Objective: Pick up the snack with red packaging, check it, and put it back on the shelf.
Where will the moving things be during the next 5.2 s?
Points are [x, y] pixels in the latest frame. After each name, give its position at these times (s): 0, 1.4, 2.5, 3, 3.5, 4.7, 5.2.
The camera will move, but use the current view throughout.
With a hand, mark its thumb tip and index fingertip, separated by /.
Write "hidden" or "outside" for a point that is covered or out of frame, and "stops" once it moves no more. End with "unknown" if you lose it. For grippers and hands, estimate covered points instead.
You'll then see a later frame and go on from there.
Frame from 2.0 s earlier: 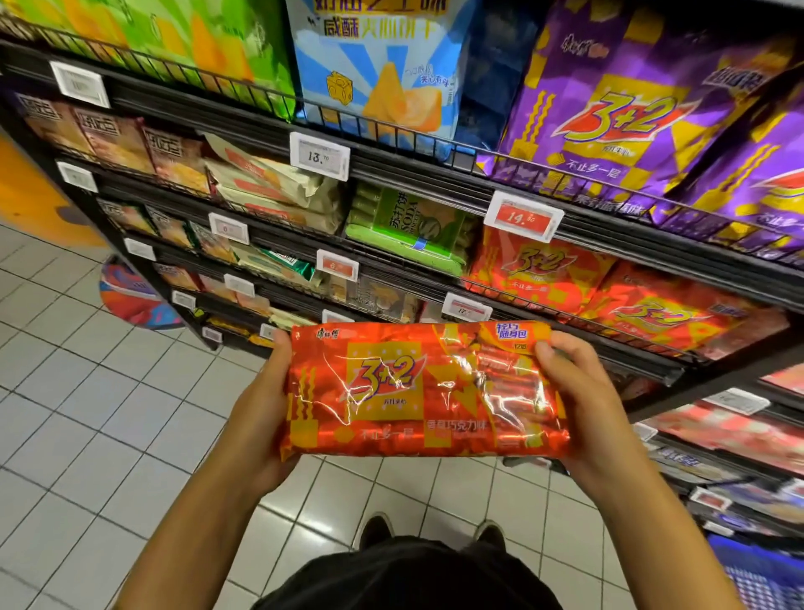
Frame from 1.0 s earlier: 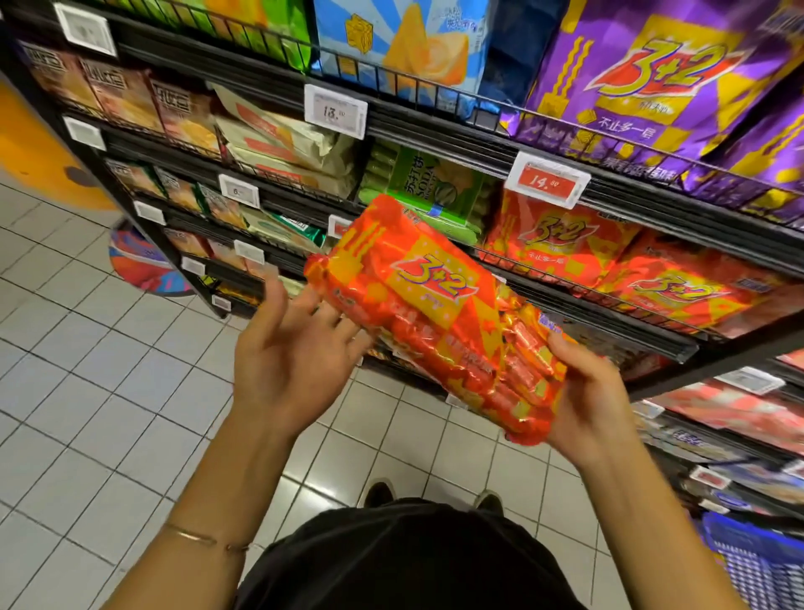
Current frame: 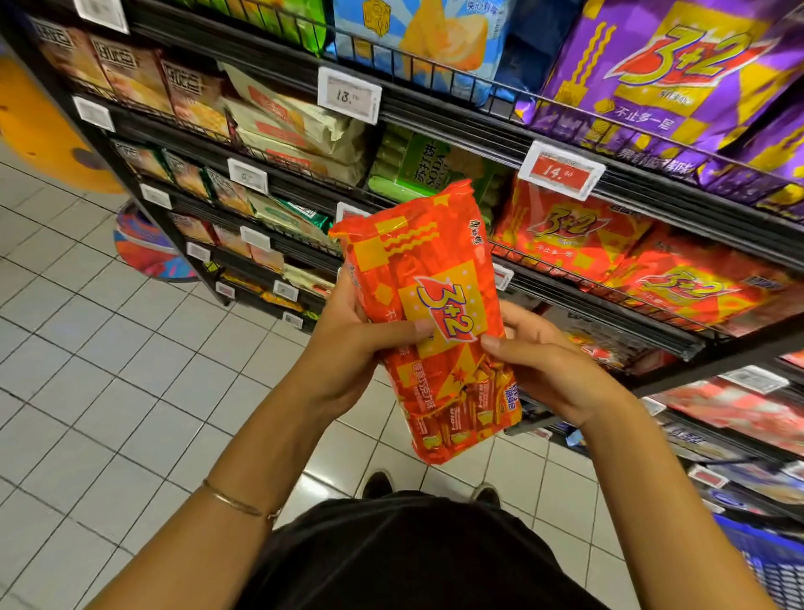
red 3+2 biscuit pack: [431, 321] [441, 360] [455, 290] [486, 311] [466, 289] [452, 263] [457, 284]
left hand: [427, 332]/[402, 261] [434, 298]/[424, 264] [469, 319]/[450, 274] [427, 271]/[453, 299] [431, 305]/[434, 270] [296, 220]/[357, 228] [330, 225]/[353, 217]
right hand: [478, 342]/[456, 314] [495, 308]/[466, 316] [510, 288]/[496, 281] [517, 281]/[492, 270] [473, 319]/[500, 259] [562, 264]/[549, 253] [595, 257]/[541, 254]

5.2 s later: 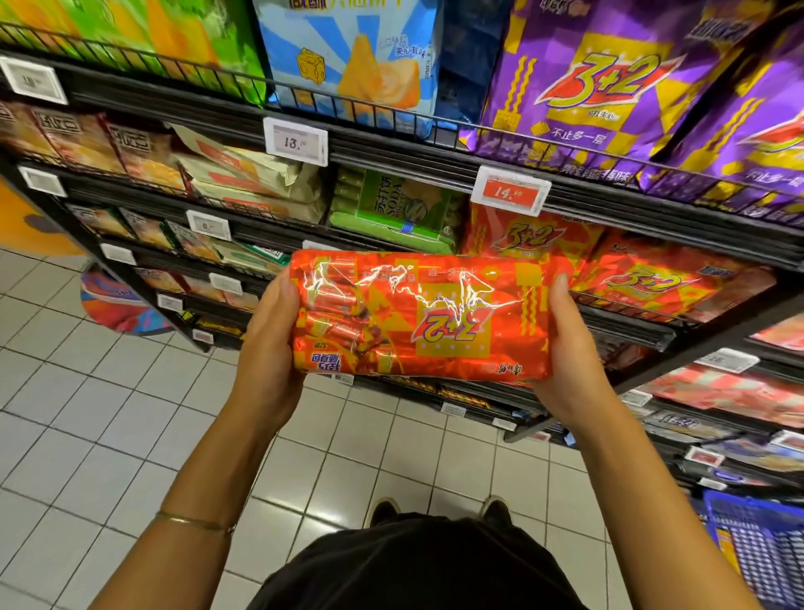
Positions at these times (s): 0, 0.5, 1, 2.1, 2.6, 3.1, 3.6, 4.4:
red 3+2 biscuit pack: [425, 316] [427, 319] [425, 325] [439, 333] [426, 335] [414, 318] [407, 326] [403, 319]
left hand: [289, 276]/[314, 262] [295, 280]/[317, 268] [302, 302]/[330, 296] [325, 300]/[339, 305] [304, 284]/[304, 292] [310, 302]/[311, 292] [303, 317]/[313, 310] [304, 324]/[319, 323]
right hand: [552, 275]/[503, 274] [552, 274]/[507, 281] [544, 270]/[536, 284] [543, 277]/[519, 283] [537, 293]/[505, 300] [534, 266]/[513, 269] [517, 284]/[509, 296] [502, 293]/[503, 315]

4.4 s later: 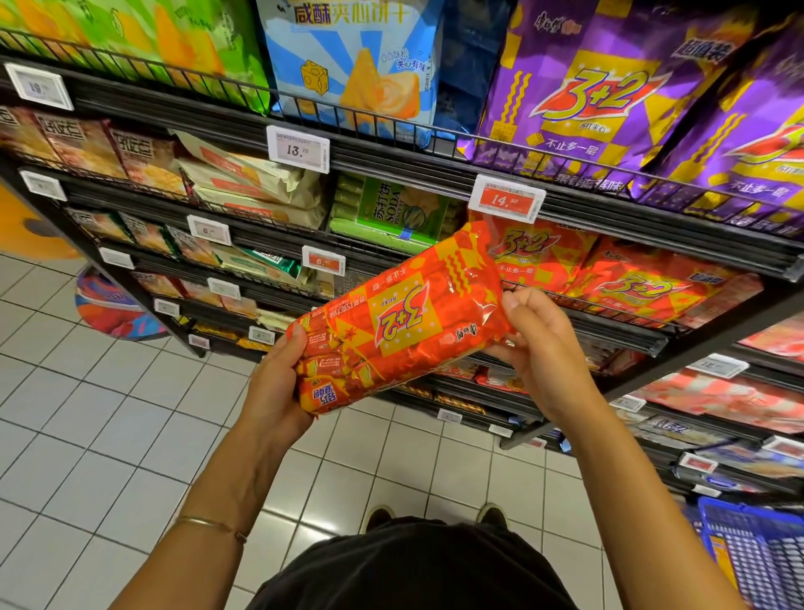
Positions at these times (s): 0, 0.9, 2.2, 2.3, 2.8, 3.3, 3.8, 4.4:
red 3+2 biscuit pack: [402, 322] [424, 343] [437, 352] [442, 338] [410, 312] [429, 327] [426, 328] [426, 362]
left hand: [304, 327]/[319, 327] [325, 310]/[313, 287] [301, 299]/[308, 296] [310, 300]/[328, 302] [380, 335]/[353, 298] [390, 318]/[384, 294] [404, 307]/[410, 306] [397, 331]/[390, 305]
right hand: [499, 296]/[501, 318] [522, 293]/[522, 303] [542, 311]/[523, 308] [553, 308]/[529, 302] [505, 332]/[494, 328] [450, 326]/[458, 279] [442, 317]/[418, 341] [443, 338]/[430, 324]

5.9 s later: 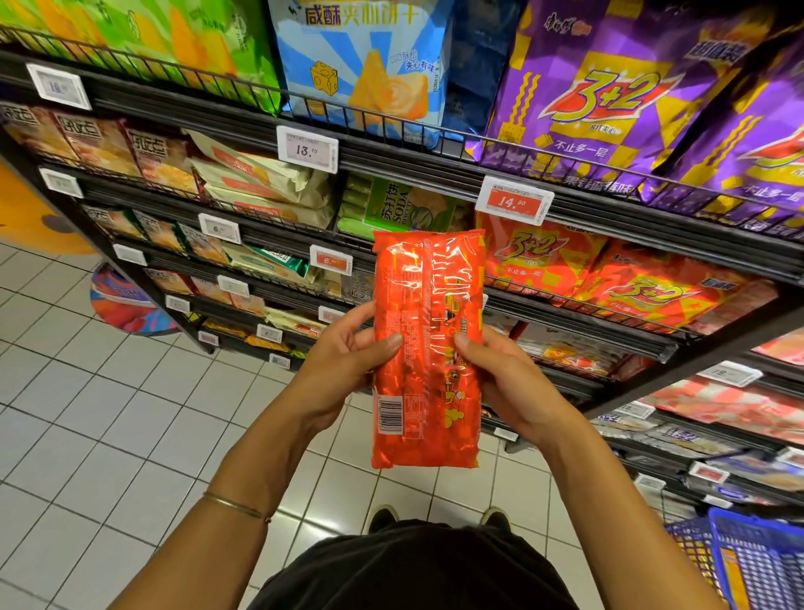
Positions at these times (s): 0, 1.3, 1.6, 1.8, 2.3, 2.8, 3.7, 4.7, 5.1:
red 3+2 biscuit pack: [427, 348] [412, 327] [406, 319] [399, 303] [400, 320] [426, 301] [439, 291] [438, 343] [448, 366]
left hand: [402, 336]/[400, 304] [391, 326]/[386, 302] [396, 333]/[381, 294] [387, 326]/[378, 290] [395, 323]/[380, 297] [390, 291]/[397, 261] [375, 318]/[351, 298] [327, 290]/[352, 296] [346, 296]/[389, 313]
right hand: [446, 334]/[436, 322] [440, 349]/[427, 331] [440, 344]/[423, 320] [434, 363]/[421, 328] [429, 357]/[415, 333] [423, 336]/[444, 267] [588, 290]/[503, 286] [551, 314]/[514, 323] [554, 323]/[517, 336]

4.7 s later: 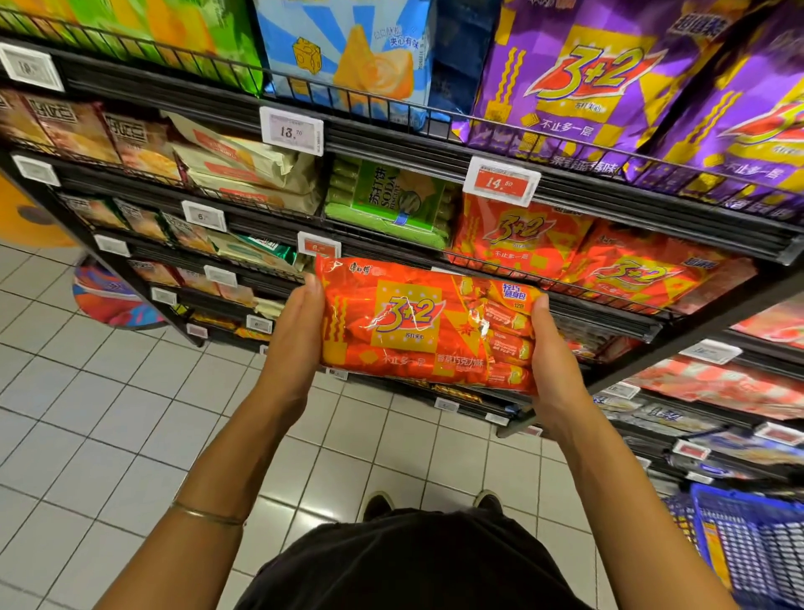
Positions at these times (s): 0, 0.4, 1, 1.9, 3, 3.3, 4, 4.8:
red 3+2 biscuit pack: [427, 325] [436, 347] [414, 343] [421, 315] [402, 323] [403, 304] [423, 346] [491, 296]
left hand: [314, 272]/[340, 280] [334, 277]/[378, 296] [292, 271]/[348, 285] [313, 284]/[366, 298] [394, 328]/[382, 296] [396, 338]/[384, 294] [410, 373]/[399, 341] [399, 325]/[419, 317]
right hand: [538, 294]/[502, 304] [540, 303]/[505, 316] [518, 295]/[483, 307] [524, 309]/[478, 316] [473, 349]/[451, 345] [470, 368]/[463, 332] [444, 357]/[457, 306] [515, 336]/[479, 281]

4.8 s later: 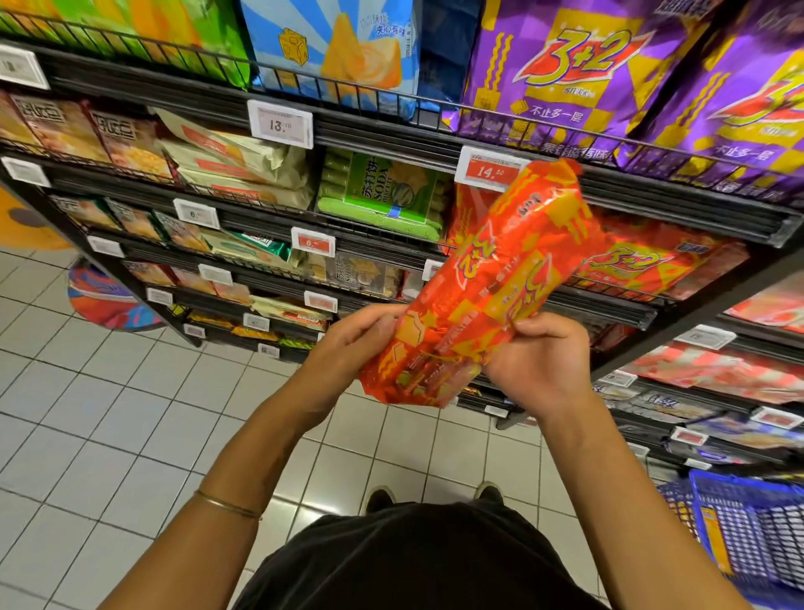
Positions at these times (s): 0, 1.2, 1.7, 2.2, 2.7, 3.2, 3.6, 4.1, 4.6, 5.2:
red 3+2 biscuit pack: [484, 284] [397, 261] [429, 280] [438, 276] [446, 282] [455, 288] [440, 311] [452, 325] [543, 233] [566, 216]
left hand: [392, 316]/[413, 308] [377, 318]/[367, 267] unknown
right hand: [509, 323]/[472, 271] [487, 303]/[467, 283] [557, 271]/[492, 277] [565, 256]/[506, 260] [567, 253]/[511, 260] [563, 264]/[527, 258] [533, 308]/[521, 283] [538, 340]/[538, 297] [657, 294]/[619, 267] [617, 273]/[552, 272]

